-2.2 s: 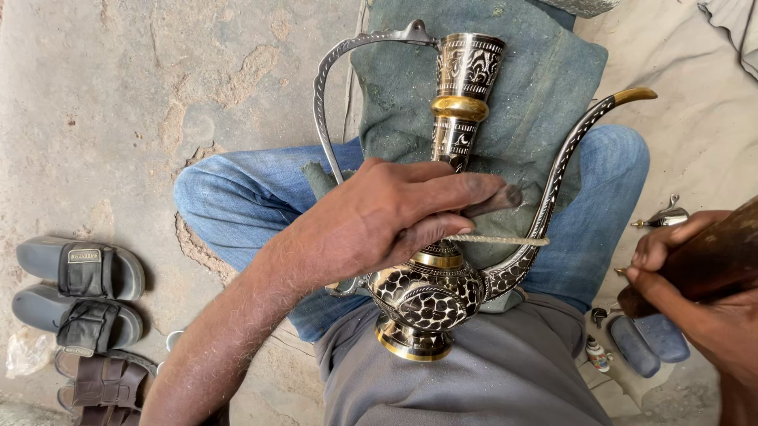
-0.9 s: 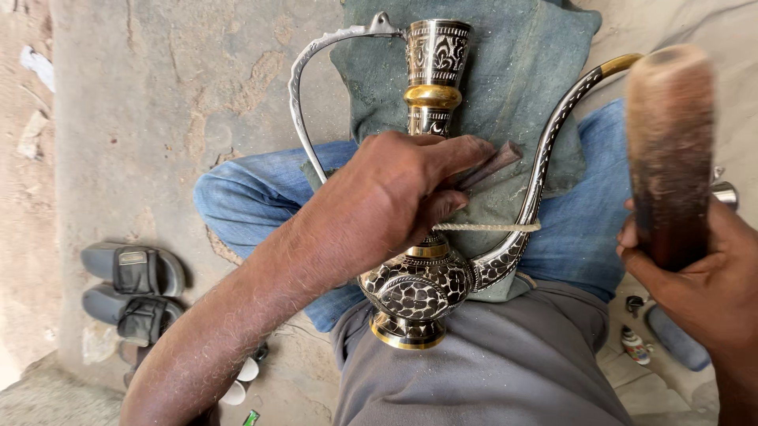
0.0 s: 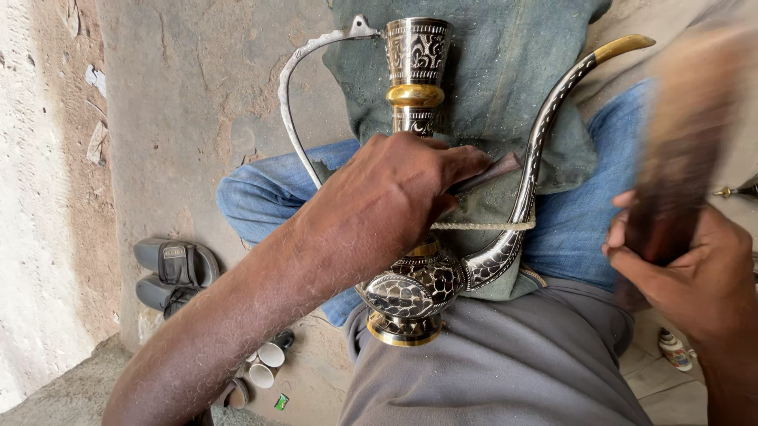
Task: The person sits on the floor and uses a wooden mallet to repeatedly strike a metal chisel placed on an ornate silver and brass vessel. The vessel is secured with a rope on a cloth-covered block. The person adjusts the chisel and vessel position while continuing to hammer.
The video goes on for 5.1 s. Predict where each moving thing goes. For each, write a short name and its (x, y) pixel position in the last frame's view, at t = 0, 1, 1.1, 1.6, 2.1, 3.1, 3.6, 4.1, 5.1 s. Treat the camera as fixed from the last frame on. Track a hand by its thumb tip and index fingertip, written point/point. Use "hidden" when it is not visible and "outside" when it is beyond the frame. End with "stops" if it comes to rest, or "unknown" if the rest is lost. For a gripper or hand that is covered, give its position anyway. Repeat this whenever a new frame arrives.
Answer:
wooden mallet stick: (681, 160) (621, 177) (691, 223) (708, 150) (707, 151) (623, 195) (642, 189) (662, 191) (547, 66)
metal chisel: (483, 174) (483, 176) (482, 175) (479, 171) (480, 172) hidden hidden (388, 151) (395, 158)
left hand: (451, 187)/(497, 153) (456, 199)/(494, 154) (454, 200)/(493, 153) (463, 198)/(502, 143) (462, 198)/(497, 145) (535, 425)/(550, 410) (465, 417)/(479, 399) (409, 191)/(399, 160) (426, 179)/(396, 181)
right hand: (611, 253)/(619, 218) (609, 245)/(616, 215) (634, 233)/(656, 196) (615, 235)/(631, 200) (617, 253)/(631, 216) (570, 216)/(588, 177) (588, 211)/(606, 176) (620, 224)/(639, 200) (724, 62)/(620, 7)

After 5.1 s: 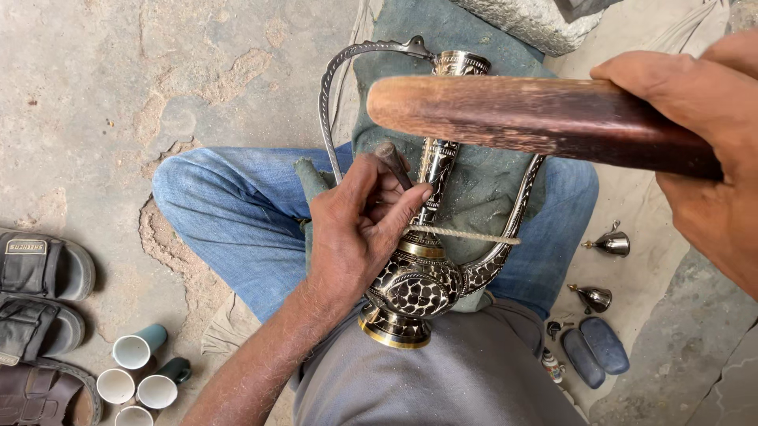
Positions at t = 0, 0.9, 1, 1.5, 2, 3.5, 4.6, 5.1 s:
wooden mallet stick: (545, 118) (538, 64) (679, 58) (549, 119) (574, 49) (572, 100) (619, 285) (631, 288)
metal chisel: (397, 169) (396, 167) (394, 166) (397, 170) (393, 155) (398, 161) (498, 219) (496, 219)
left hand: (424, 193)/(392, 191) (424, 191)/(393, 191) (422, 191)/(391, 191) (422, 188)/(394, 184) (419, 182)/(393, 175) (426, 183)/(402, 160) (476, 223)/(518, 209) (477, 232)/(521, 213)
right hand: (655, 141)/(609, 90) (630, 123)/(583, 70) (630, 123)/(584, 71) (624, 121)/(588, 67) (619, 118)/(588, 65) (615, 151)/(596, 101) (542, 281)/(550, 287) (557, 281)/(572, 282)

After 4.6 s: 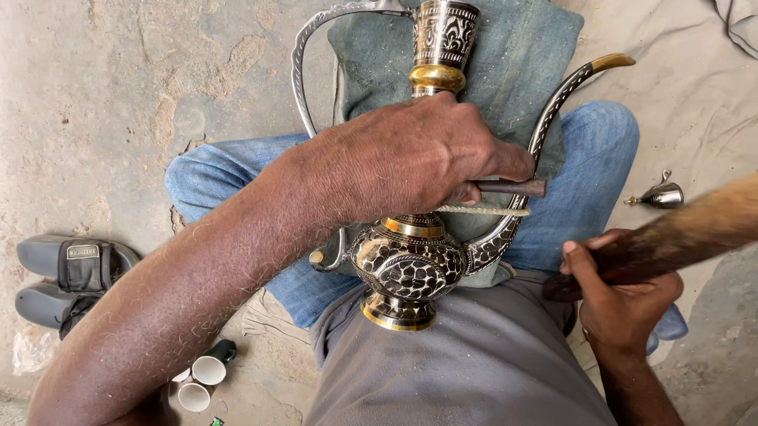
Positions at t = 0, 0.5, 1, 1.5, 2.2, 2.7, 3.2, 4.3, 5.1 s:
wooden mallet stick: (663, 246) (678, 249) (677, 193) (746, 178) (687, 353) hidden hidden (691, 207) outside
metal chisel: (507, 187) (504, 188) (473, 164) (466, 160) (207, 123) hidden hidden (400, 45) (458, 38)
green cloth-covered block: (497, 95) (497, 95) (497, 95) (497, 95) (497, 95) (484, 108) (486, 107) (475, 118) (475, 118)
left hand: (482, 194)/(529, 174) (483, 204)/(531, 178) (464, 197)/(481, 147) (457, 194)/(467, 142) (225, 132)/(222, 128) (336, 179)/(366, 181) (328, 181)/(337, 186) (415, 97)/(413, 72) (469, 87)/(452, 21)
right hand: (573, 247)/(582, 254) (590, 246)/(607, 247) (593, 233)/(609, 223) (651, 189)/(676, 184) (694, 322)/(654, 318) outside/(741, 45) (690, 308)/(643, 348) (682, 255)/(676, 195) outside

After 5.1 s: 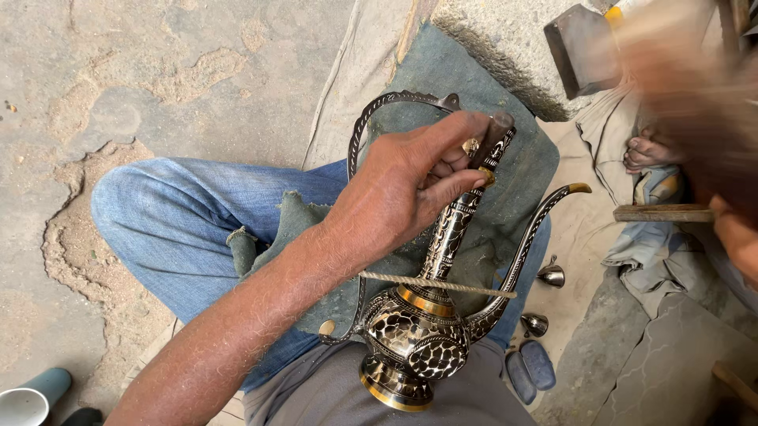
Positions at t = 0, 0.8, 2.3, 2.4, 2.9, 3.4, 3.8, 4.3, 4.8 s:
wooden mallet stick: (693, 112) (633, 134) (748, 225) (647, 141) (731, 95) (700, 102) (726, 197) (597, 164) (593, 155)
metal chisel: (488, 142) (489, 144) (497, 149) (496, 150) (501, 157) (501, 156) (506, 145) (504, 146) (500, 148)
left hand: (486, 181)/(489, 128) (478, 183)/(490, 126) (484, 185)/(498, 124) (484, 186)/(498, 125) (487, 188)/(509, 132) (483, 190)/(511, 140) (490, 181)/(517, 121) (483, 181)/(509, 126) (485, 183)/(509, 125)
right hand: (669, 215)/(706, 175) (661, 170)/(681, 140) (638, 153)/(650, 137) (628, 142)/(640, 126) (671, 185)/(682, 176) (689, 214)/(698, 209) (665, 218)/(671, 216) (644, 230)/(647, 208) (631, 215)/(625, 212)

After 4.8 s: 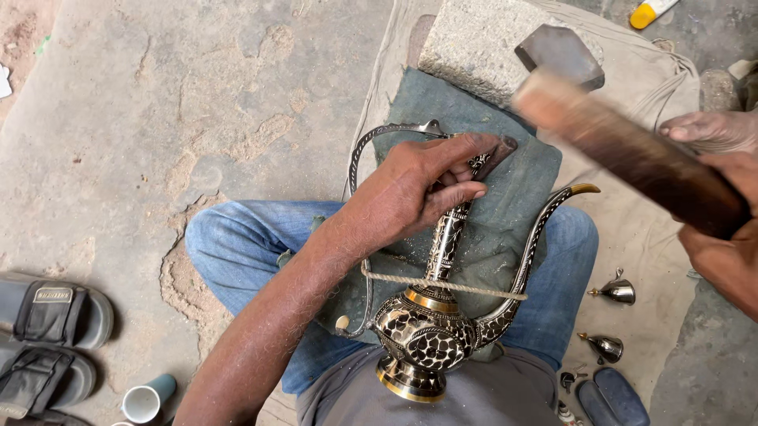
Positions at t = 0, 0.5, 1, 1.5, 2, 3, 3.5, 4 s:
wooden mallet stick: (634, 154) (723, 139) (691, 167) (652, 181) (728, 164) (708, 178) (708, 286) (627, 158)
metal chisel: (493, 159) (498, 162) (499, 166) (500, 171) (501, 175) (504, 181) (505, 178) (496, 177)
left hand: (485, 192)/(498, 136) (489, 196)/(508, 138) (484, 201)/(507, 143) (485, 201)/(508, 149) (485, 204)/(505, 154) (488, 204)/(518, 158) (490, 202)/(518, 155) (484, 199)/(505, 159)
right hand: (693, 213)/(684, 210) (696, 222)/(701, 193) (705, 237)/(700, 214) (678, 216)/(676, 191) (666, 203)/(664, 179) (677, 225)/(675, 203) (679, 267)/(679, 247) (640, 255)/(640, 238)

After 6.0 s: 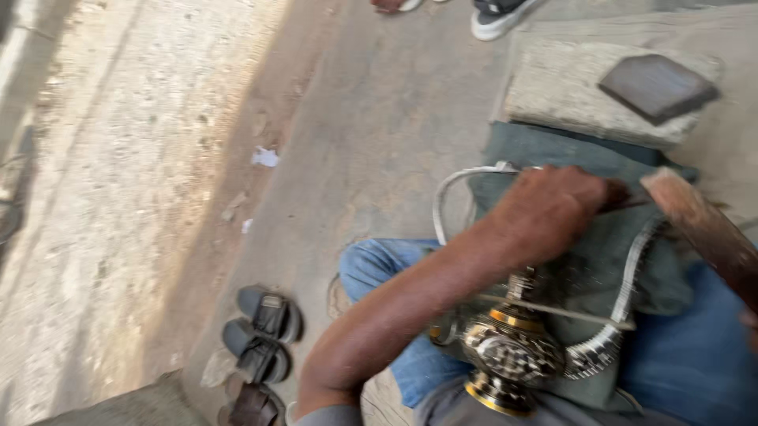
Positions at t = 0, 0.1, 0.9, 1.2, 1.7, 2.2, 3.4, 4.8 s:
wooden mallet stick: hidden (746, 257) outside outside outside outside outside outside
metal chisel: (622, 202) (606, 196) (614, 406) (624, 380) (639, 382) hidden (563, 249) (568, 259)
left hand: (597, 196)/(629, 187) (577, 203)/(611, 181) (590, 414)/(595, 390) (610, 404)/(616, 369) (607, 402)/(617, 375) (583, 403)/(598, 383) (553, 279)/(568, 242) (555, 287)/(571, 240)

